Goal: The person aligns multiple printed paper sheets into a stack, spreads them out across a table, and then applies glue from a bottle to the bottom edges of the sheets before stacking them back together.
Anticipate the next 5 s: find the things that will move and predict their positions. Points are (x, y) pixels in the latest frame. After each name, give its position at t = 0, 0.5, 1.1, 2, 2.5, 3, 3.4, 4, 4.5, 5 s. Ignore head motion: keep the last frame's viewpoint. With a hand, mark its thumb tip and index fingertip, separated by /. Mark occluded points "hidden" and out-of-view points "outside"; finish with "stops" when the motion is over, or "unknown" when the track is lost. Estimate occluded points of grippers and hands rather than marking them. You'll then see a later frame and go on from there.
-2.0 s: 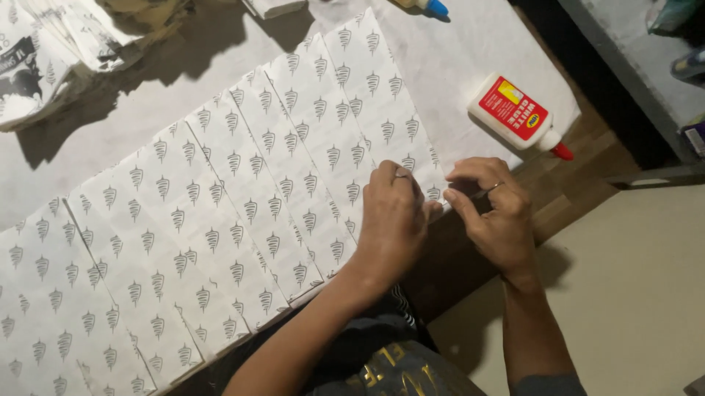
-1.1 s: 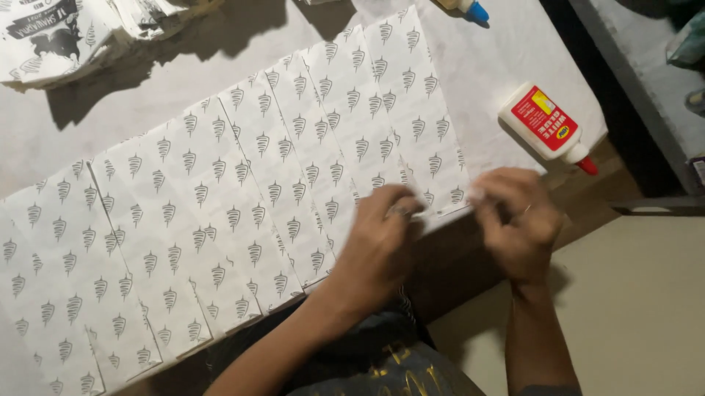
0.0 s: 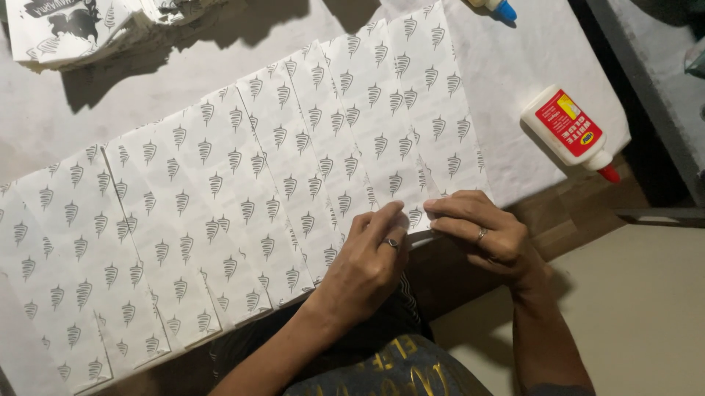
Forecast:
left hand: (404, 232)/(402, 225) (399, 237)/(407, 248) (412, 235)/(412, 237) (408, 232)/(410, 226) (365, 255)/(368, 248) (350, 254)/(349, 251) (348, 253)/(345, 254) (355, 260)/(355, 257) (362, 256)/(359, 257) (364, 252)/(359, 243)
right hand: (460, 233)/(433, 221) (457, 232)/(446, 224) (432, 219)/(439, 210) (425, 220)/(439, 204) (417, 241)/(410, 230) (407, 251)/(379, 238) (390, 252)/(378, 239) (403, 257)/(388, 245) (388, 242)/(390, 240) (392, 235)/(383, 230)

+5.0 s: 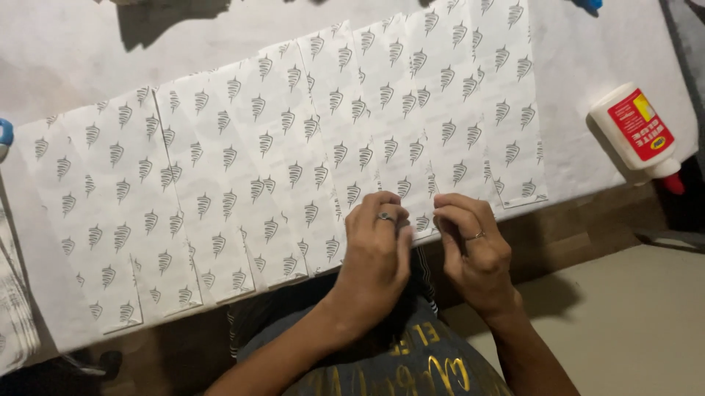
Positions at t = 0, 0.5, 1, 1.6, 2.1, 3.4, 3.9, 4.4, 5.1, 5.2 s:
left hand: (410, 232)/(407, 222) (397, 230)/(405, 220) (358, 260)/(350, 249) (342, 252)/(345, 256) (349, 252)/(345, 254) (349, 255)/(350, 256) (350, 252)/(350, 240) (348, 260)/(357, 249) (289, 290)/(281, 285) (290, 286)/(284, 284)
right hand: (443, 218)/(436, 212) (418, 226)/(432, 206) (397, 257)/(396, 236) (387, 254)/(380, 242) (385, 255)/(381, 242) (387, 240)/(392, 228) (390, 239)/(392, 229) (391, 239)/(391, 229) (360, 230)/(354, 219) (377, 222)/(367, 210)

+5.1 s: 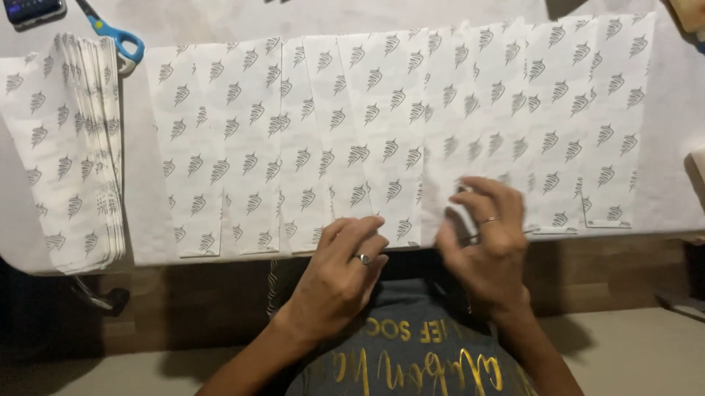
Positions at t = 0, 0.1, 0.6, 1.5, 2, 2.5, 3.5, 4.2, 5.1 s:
left hand: (386, 249)/(381, 242) (386, 246)/(383, 242) (385, 234)/(383, 234) (407, 240)/(402, 233) (410, 235)/(408, 233) (416, 233)/(407, 219) (343, 247)/(339, 237) (340, 245)/(336, 243) (352, 235)/(338, 222)
right hand: (455, 210)/(456, 198) (473, 206)/(472, 192) (420, 245)/(420, 233) (442, 243)/(444, 234) (436, 233)/(446, 229) (446, 228)/(441, 222) (368, 243)/(361, 239) (371, 247)/(371, 240) (375, 236)/(364, 225)

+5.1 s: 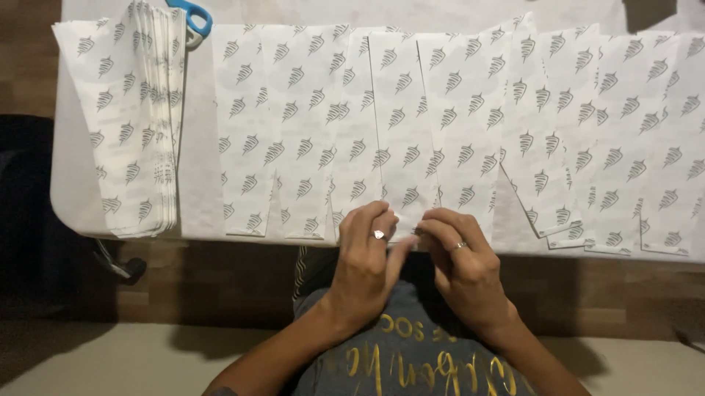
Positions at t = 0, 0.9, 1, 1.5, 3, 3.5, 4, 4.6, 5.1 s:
left hand: (406, 233)/(394, 219) (336, 241)/(333, 236) (336, 240)/(333, 238) (341, 238)/(335, 235) (284, 244)/(276, 225) (281, 240)/(278, 235) (282, 231)/(278, 233) (277, 224)/(269, 217) (270, 226)/(268, 219)
right hand: (430, 236)/(421, 224) (366, 241)/(362, 237) (365, 241)/(362, 239) (368, 235)/(368, 239) (310, 236)/(302, 231) (306, 237)/(305, 239) (305, 228)/(310, 235) (316, 226)/(303, 228) (315, 233)/(300, 228)

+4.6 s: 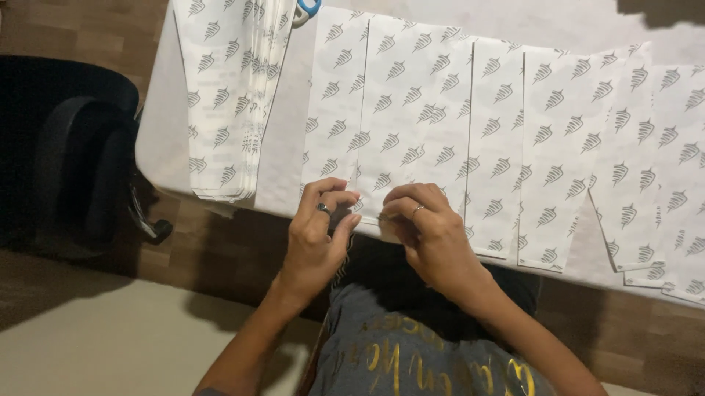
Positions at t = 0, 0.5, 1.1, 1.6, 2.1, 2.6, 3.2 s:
left hand: (358, 210)/(353, 202) (352, 211)/(354, 203) (304, 213)/(298, 200) (301, 212)/(296, 204) (302, 206)/(299, 205) (307, 203)/(297, 206) (295, 200)/(293, 194)
right hand: (394, 219)/(385, 219) (392, 225)/(382, 217) (323, 216)/(324, 213) (323, 215)/(326, 215) (327, 204)/(330, 212) (324, 205)/(330, 213) (332, 204)/(331, 208)

